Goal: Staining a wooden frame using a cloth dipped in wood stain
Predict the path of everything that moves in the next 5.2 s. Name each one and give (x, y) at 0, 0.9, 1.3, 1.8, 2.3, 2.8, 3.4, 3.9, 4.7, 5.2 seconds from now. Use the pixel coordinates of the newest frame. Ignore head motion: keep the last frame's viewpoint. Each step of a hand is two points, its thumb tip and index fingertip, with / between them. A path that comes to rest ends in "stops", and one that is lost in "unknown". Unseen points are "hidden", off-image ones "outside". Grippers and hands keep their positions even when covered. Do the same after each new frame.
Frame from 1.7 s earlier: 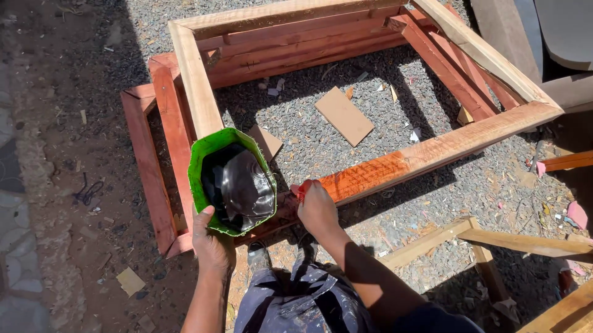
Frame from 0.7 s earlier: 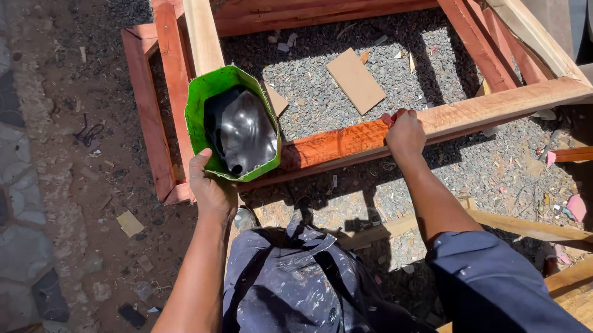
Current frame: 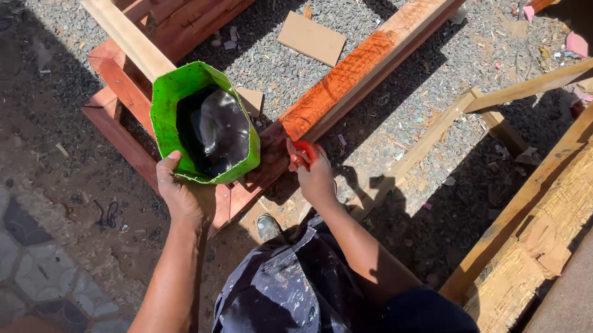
green plastic stain container: (205, 123) (269, 88) (264, 95) (263, 120) (235, 146) (213, 150) (204, 142) (216, 137) (325, 199) (336, 229)
small red stain-soaked cloth: (300, 154) (361, 90) (334, 122) (340, 139) (311, 126) (272, 124) (270, 126) (298, 122) (322, 169) (334, 199)
left hand: (175, 148)/(184, 139) (247, 103)/(248, 90) (241, 110)/(242, 97) (238, 135)/(231, 115) (210, 170)/(203, 144) (190, 179)/(182, 152) (184, 172)/(175, 148) (192, 167)/(183, 139) (301, 212)/(288, 176) (314, 238)/(302, 199)
right hand: (295, 160)/(298, 146) (357, 86)/(359, 87) (329, 123)/(333, 121) (339, 125)/(335, 128) (306, 137)/(298, 125) (275, 137)/(278, 132) (284, 144)/(274, 124) (290, 134)/(293, 117) (332, 205)/(321, 171) (340, 218)/(335, 201)

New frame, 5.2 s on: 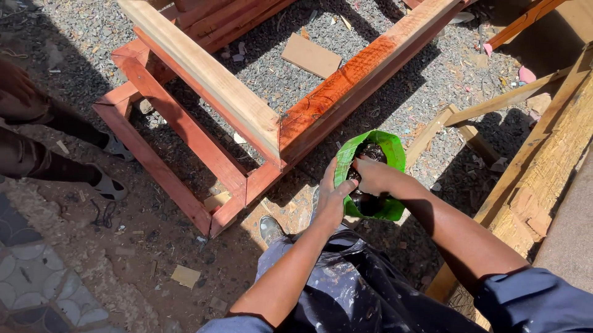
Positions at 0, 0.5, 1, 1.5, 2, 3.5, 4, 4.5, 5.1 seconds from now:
green plastic stain container: (371, 176) (367, 184) (356, 182) (345, 176) (341, 169) (346, 157) (352, 139) (359, 124) (272, 133)
small red stain-soaked cloth: (356, 168) (363, 180) (343, 165) (334, 162) (332, 158) (333, 147) (347, 131) (360, 94) (312, 101)
left hand: (356, 178)/(335, 158) (352, 187)/(331, 166) (339, 187)/(318, 166) (331, 181)/(312, 161) (327, 173)/(308, 155) (331, 161)/(311, 145) (339, 143)/(316, 130) (346, 135)/(317, 126) (272, 158)/(243, 145)
right hand: (362, 184)/(356, 171) (361, 177)/(356, 161) (339, 166)/(353, 178) (334, 168)/(344, 176) (337, 169)/(336, 150) (333, 146)/(344, 158) (351, 136)/(342, 129) (368, 101)/(348, 94) (318, 104)/(312, 102)

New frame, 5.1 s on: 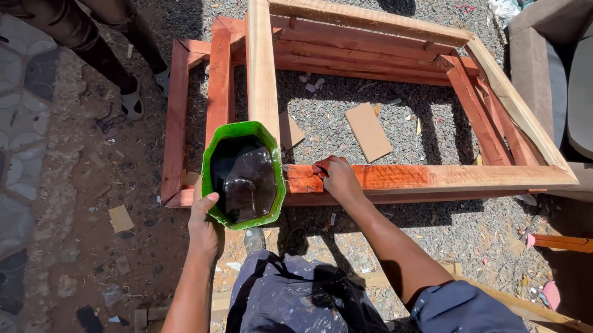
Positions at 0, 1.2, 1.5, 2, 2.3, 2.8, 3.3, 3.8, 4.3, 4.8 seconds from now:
green plastic stain container: (243, 175) (261, 115) (285, 120) (326, 129) (337, 130) (343, 137) (333, 142) (332, 150) (317, 141) (291, 141)
small red stain-soaked cloth: (321, 170) (352, 176) (340, 175) (436, 184) (360, 174) (365, 197) (356, 198) (334, 205) (330, 200) (383, 184)
left hand: (220, 196)/(212, 164) (238, 132)/(236, 116) (260, 131)/(264, 123) (304, 140)/(306, 131) (316, 142)/(318, 133) (323, 145)/(324, 138) (310, 148)/(314, 138) (307, 151)/(314, 149) (290, 144)/(297, 141) (264, 149)/(273, 142)
right hand: (323, 177)/(319, 171) (353, 190)/(350, 178) (335, 183)/(336, 180) (433, 188)/(435, 187) (356, 185)/(355, 184) (361, 201)/(359, 201) (350, 194)/(355, 193) (331, 197)/(335, 193) (322, 190)/(324, 194) (378, 186)/(387, 183)

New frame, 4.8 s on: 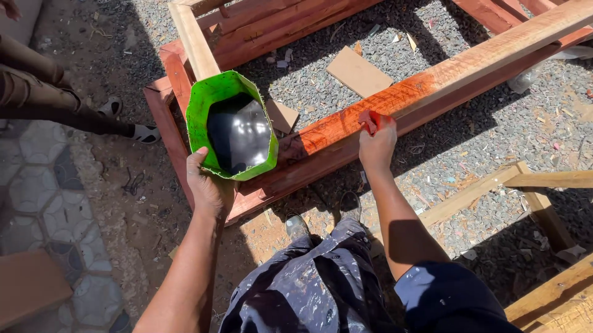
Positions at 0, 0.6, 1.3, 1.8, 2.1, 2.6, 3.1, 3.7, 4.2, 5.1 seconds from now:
green plastic stain container: (232, 126) (227, 130) (266, 134) (302, 139) (331, 132) (411, 97) (453, 78) (442, 56) (384, 37) (356, 38)
small red stain-soaked cloth: (370, 120) (381, 103) (337, 92) (328, 117) (324, 131) (391, 90) (422, 86) (427, 66) (473, 45) (440, 79)
left hand: (206, 146)/(217, 136) (200, 150)/(211, 142) (236, 155)/(226, 137) (278, 149)/(263, 127) (308, 136)/(291, 116) (388, 100)/(364, 82) (436, 80)/(403, 65) (428, 57)/(394, 48) (362, 40)/(341, 29) (336, 43)/(326, 30)
right hand: (365, 125)/(373, 118) (380, 107)/(384, 104) (324, 100)/(334, 81) (315, 154)/(309, 143) (328, 151)/(331, 146) (398, 97)/(392, 97) (423, 83)/(439, 90) (439, 72)/(429, 66) (464, 46)/(467, 37) (442, 88)/(441, 80)

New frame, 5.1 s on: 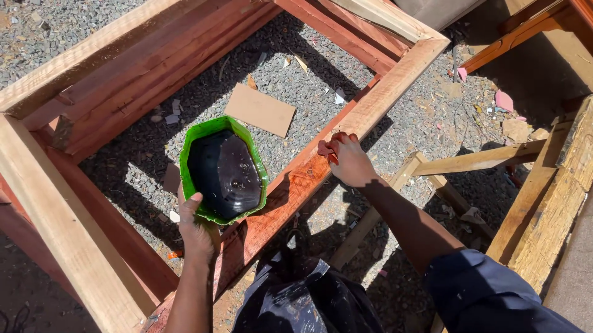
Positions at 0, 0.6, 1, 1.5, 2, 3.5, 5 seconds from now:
green plastic stain container: (223, 170) (218, 170) (225, 164) (228, 165) (220, 164) (242, 188) (221, 208)
small red stain-soaked cloth: (328, 150) (316, 151) (294, 184) (320, 151) (345, 134) (347, 176) (261, 244)
left hand: (200, 192)/(186, 166) (193, 194)/(184, 172) (200, 187)/(190, 166) (207, 183)/(189, 162) (196, 189)/(185, 167) (217, 208)/(220, 194) (188, 227)/(196, 216)
right hand: (333, 160)/(330, 151) (323, 164)/(319, 159) (294, 192)/(294, 183) (322, 160)/(324, 151) (345, 139)/(348, 135) (341, 175)/(342, 173) (259, 245)/(266, 244)

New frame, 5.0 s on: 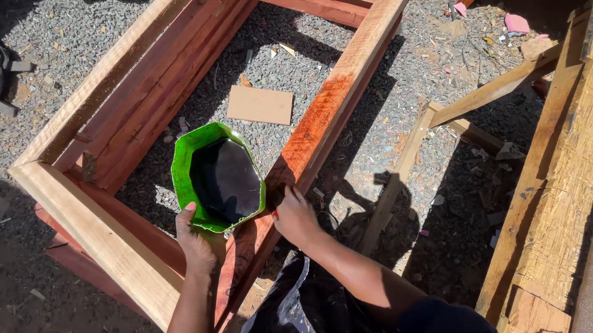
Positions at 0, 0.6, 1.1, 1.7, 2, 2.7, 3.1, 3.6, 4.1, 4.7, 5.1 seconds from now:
green plastic stain container: (219, 177) (237, 140) (259, 116) (274, 109) (281, 101) (283, 104) (283, 109) (295, 116) (341, 111) (373, 103) (384, 97)
small red stain-soaked cloth: (276, 213) (317, 126) (328, 151) (329, 153) (362, 92) (344, 133) (336, 145) (403, 131) (435, 62) (355, 93) (366, 111)
left hand: (191, 198)/(198, 189) (215, 162)/(219, 146) (240, 134)/(239, 125) (257, 128)/(258, 121) (265, 116)/(264, 110) (266, 122)/(266, 113) (267, 128)/(263, 119) (277, 138)/(272, 127) (316, 128)/(293, 117) (358, 111)/(327, 97) (370, 102)/(339, 91)
right hand: (274, 214)/(281, 212) (326, 136)/(317, 125) (323, 149)/(327, 148) (327, 150)/(330, 141) (360, 84)/(362, 83) (341, 141)/(340, 143) (343, 152)/(345, 155) (401, 139)/(399, 137) (424, 64)/(430, 59) (366, 118)/(358, 109) (377, 119)/(366, 113)

